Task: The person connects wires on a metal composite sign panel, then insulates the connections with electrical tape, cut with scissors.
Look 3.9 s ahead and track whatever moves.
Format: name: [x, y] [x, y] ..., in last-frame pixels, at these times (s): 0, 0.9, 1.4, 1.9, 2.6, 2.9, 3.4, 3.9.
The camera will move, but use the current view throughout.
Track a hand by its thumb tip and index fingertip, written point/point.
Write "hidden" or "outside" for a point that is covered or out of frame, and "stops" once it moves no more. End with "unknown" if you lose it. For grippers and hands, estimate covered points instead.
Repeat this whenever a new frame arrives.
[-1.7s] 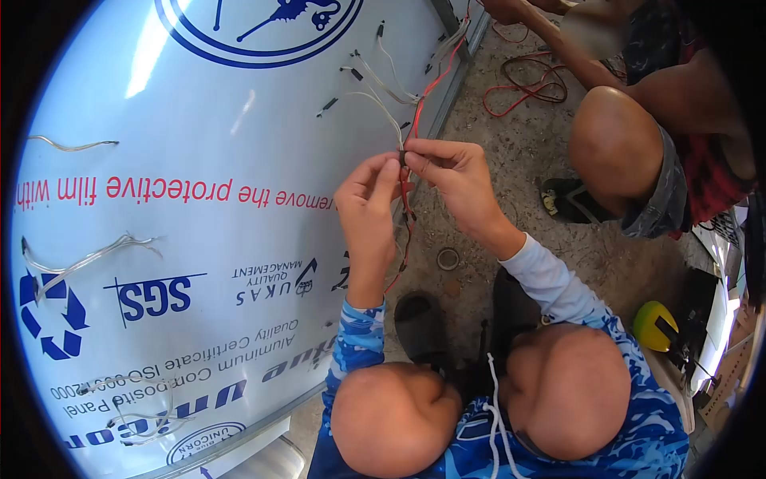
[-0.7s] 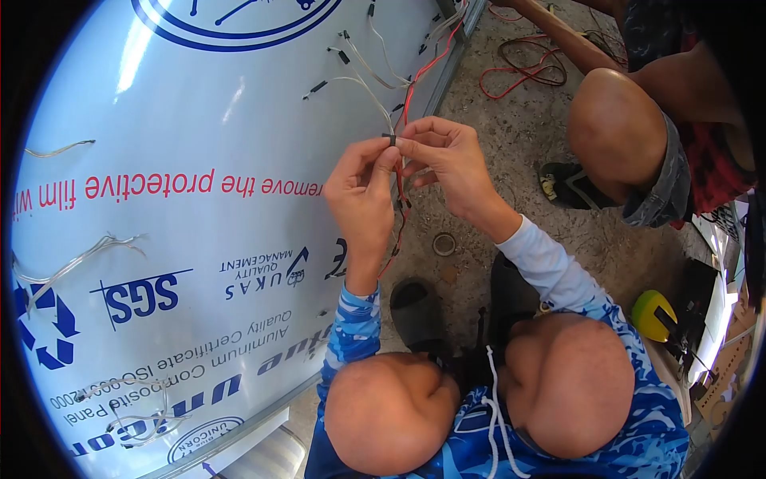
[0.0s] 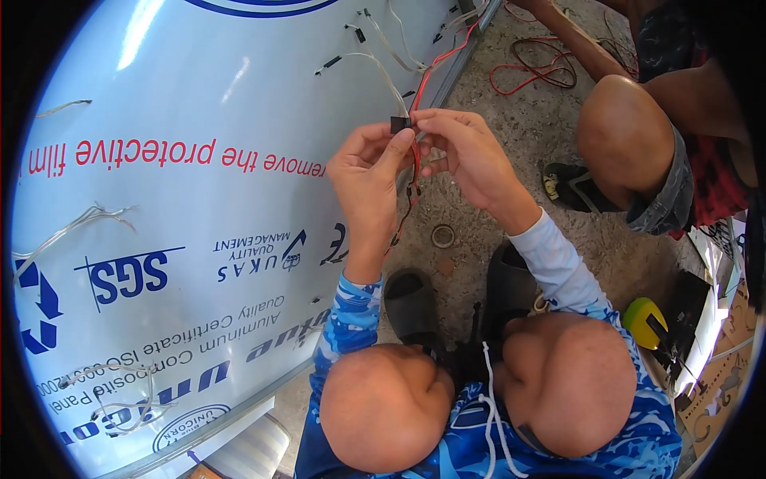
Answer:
black electrical tape strip: [400, 123] [405, 126] [406, 125] [407, 120] [408, 114] [407, 117] [412, 118] [410, 111]
left hand: [405, 131]/[399, 125] [409, 135]/[400, 134] [413, 132]/[387, 118] [422, 138]/[381, 99] [405, 133]/[364, 111] [403, 134]/[365, 116] [403, 136]/[369, 129] [408, 141]/[382, 135]

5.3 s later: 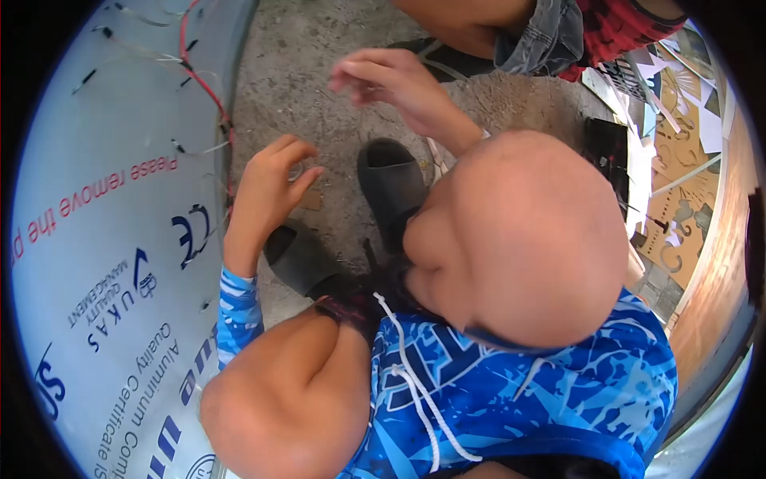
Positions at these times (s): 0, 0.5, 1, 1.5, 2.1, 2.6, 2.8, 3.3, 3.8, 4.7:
black electrical tape strip: [509, 341] [509, 341] [456, 303] [112, 46] [191, 18] [216, 114] [204, 134] [166, 105] [164, 99] [178, 83]
left hand: [317, 170]/[310, 154] [441, 322]/[432, 246] [560, 436]/[531, 410] unknown
right hand: [351, 63]/[334, 72] [454, 118]/[444, 117] unknown

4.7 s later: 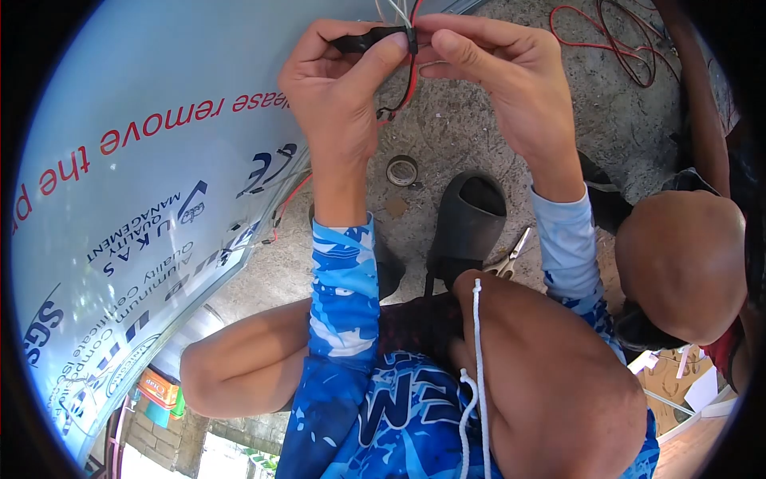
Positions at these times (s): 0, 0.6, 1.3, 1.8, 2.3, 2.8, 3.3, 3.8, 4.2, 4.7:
red and black wire with clear leads: [413, 50] [410, 59] [435, 61] [410, 64] [407, 65] [403, 59] [421, 63] [415, 65] stops
black electrical tape strip: [369, 40] [374, 41] [399, 40] [388, 44] [382, 41] [385, 35] [401, 42] [397, 49] [378, 55] [375, 57]
left hand: [397, 41]/[374, 28] [396, 41]/[376, 31] [415, 46]/[395, 35] [383, 43]/[371, 33] [374, 41]/[367, 34] [372, 37]/[363, 21] [389, 45]/[385, 29] [376, 63]/[365, 48] [351, 68]/[346, 68] [371, 66]/[360, 58]
right hand: [441, 34]/[419, 20] [422, 45]/[414, 23] [463, 37]/[459, 32] [444, 35]/[435, 31] [437, 31]/[424, 32] [430, 27]/[418, 30] [440, 30]/[427, 34] [429, 41]/[431, 38] [416, 36]/[422, 39] [418, 44]/[419, 42]

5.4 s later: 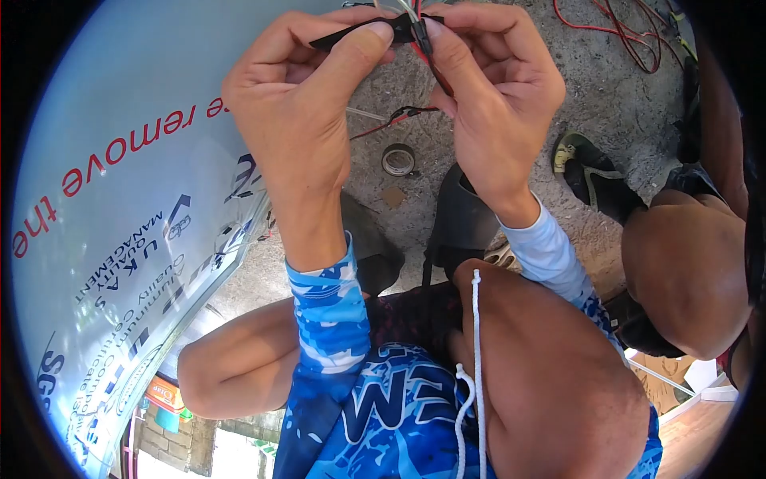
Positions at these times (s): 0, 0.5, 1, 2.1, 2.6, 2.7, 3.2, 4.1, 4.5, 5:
red and black wire with clear leads: [426, 53] [437, 46] [433, 51] [434, 52] [456, 44] [465, 46] [441, 48] [400, 59] [409, 52] [395, 57]
black electrical tape strip: [373, 29] [389, 17] [381, 30] [372, 32] [379, 28] [385, 27] [364, 34] [342, 37] [344, 27] [335, 33]
left hand: [357, 31]/[347, 24] [383, 9]/[369, 10] [380, 21]/[363, 26] [368, 33]/[369, 33] [376, 28]/[375, 25] [376, 29]/[375, 23] [370, 35]/[360, 30] [348, 35]/[333, 34] [350, 28]/[334, 23] [358, 31]/[339, 25]
right hand: [438, 23]/[439, 17] [449, 14]/[450, 7] [446, 18]/[443, 12] [417, 23]/[393, 13] [421, 29]/[390, 18] [426, 22]/[393, 17] [412, 14]/[379, 22] outside/[363, 12] outside/[368, 2] [389, 17]/[375, 8]

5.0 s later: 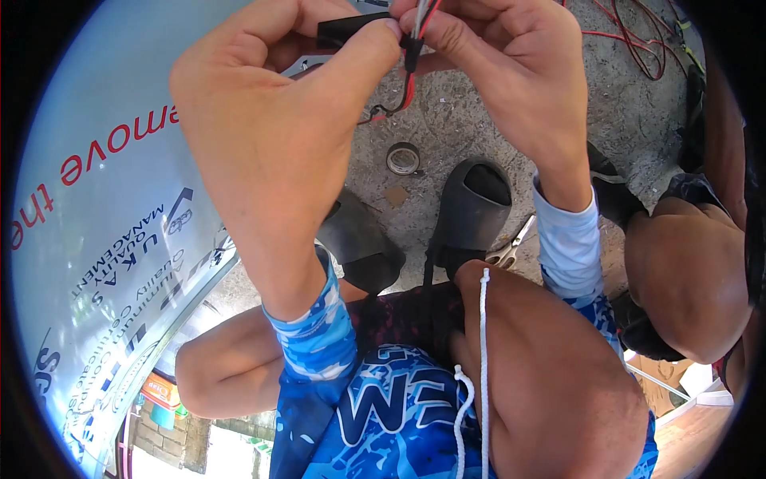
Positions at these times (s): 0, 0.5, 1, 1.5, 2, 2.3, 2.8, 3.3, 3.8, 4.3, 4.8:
red and black wire with clear leads: [413, 55] [436, 52] [436, 51] [436, 51] [420, 61] [394, 47] [405, 18] [427, 27] [431, 23] [421, 31] [418, 35]
black electrical tape strip: [354, 28] [415, 26] [412, 35] [406, 31] [381, 37] [359, 32] outside [414, 19] [423, 4] outside outside
left hand: [378, 27]/[358, 20] [408, 42]/[396, 39] [410, 43]/[397, 45] [391, 57]/[383, 57] [356, 50]/[346, 28] [368, 69]/[341, 34] [170, 110]/[192, 58] [353, 2]/outside [397, 42]/outside [368, 12]/outside [355, 7]/outside
right hand: [409, 15]/[395, 5] [427, 4]/outside outside [439, 18]/outside [423, 21]/outside [398, 26]/outside outside outside outside outside [424, 6]/outside

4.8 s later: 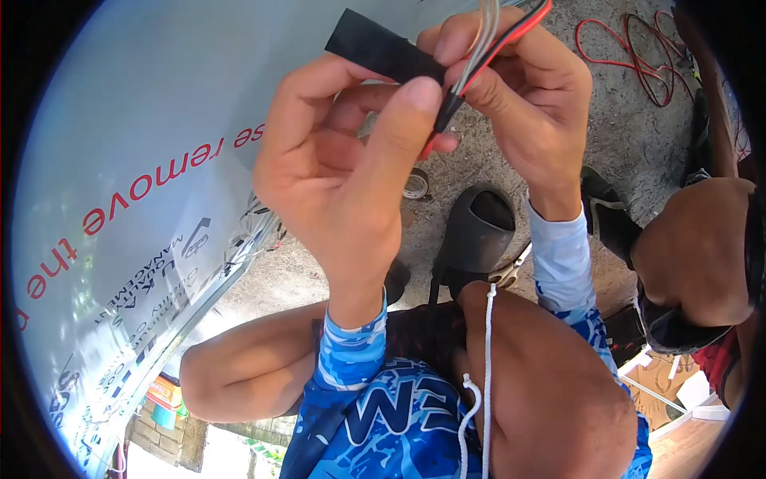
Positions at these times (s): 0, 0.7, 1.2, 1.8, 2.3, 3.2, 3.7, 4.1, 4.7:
red and black wire with clear leads: [449, 108] [441, 106] [445, 102] [447, 118] [452, 122] [477, 137] [453, 117] [447, 109] [471, 101]
black electrical tape strip: [383, 49] [370, 66] [368, 80] [368, 73] [363, 71] [410, 48] [424, 67] [433, 81] [459, 99]
left hand: [390, 77]/[383, 58] [401, 83]/[366, 85] [391, 74]/[362, 97] [393, 89]/[371, 92] [399, 77]/[370, 69] [427, 105]/[437, 73] [417, 100]/[418, 61] [434, 102]/[439, 55] [452, 104]/[456, 70]
right hand: [456, 75]/[436, 46] [451, 72]/[442, 31] [449, 89]/[426, 59] [449, 107]/[448, 85] [438, 97]/[439, 73] [476, 93]/[472, 65] [455, 76]/[448, 56] [456, 49]/[434, 33] [469, 51]/[450, 48]

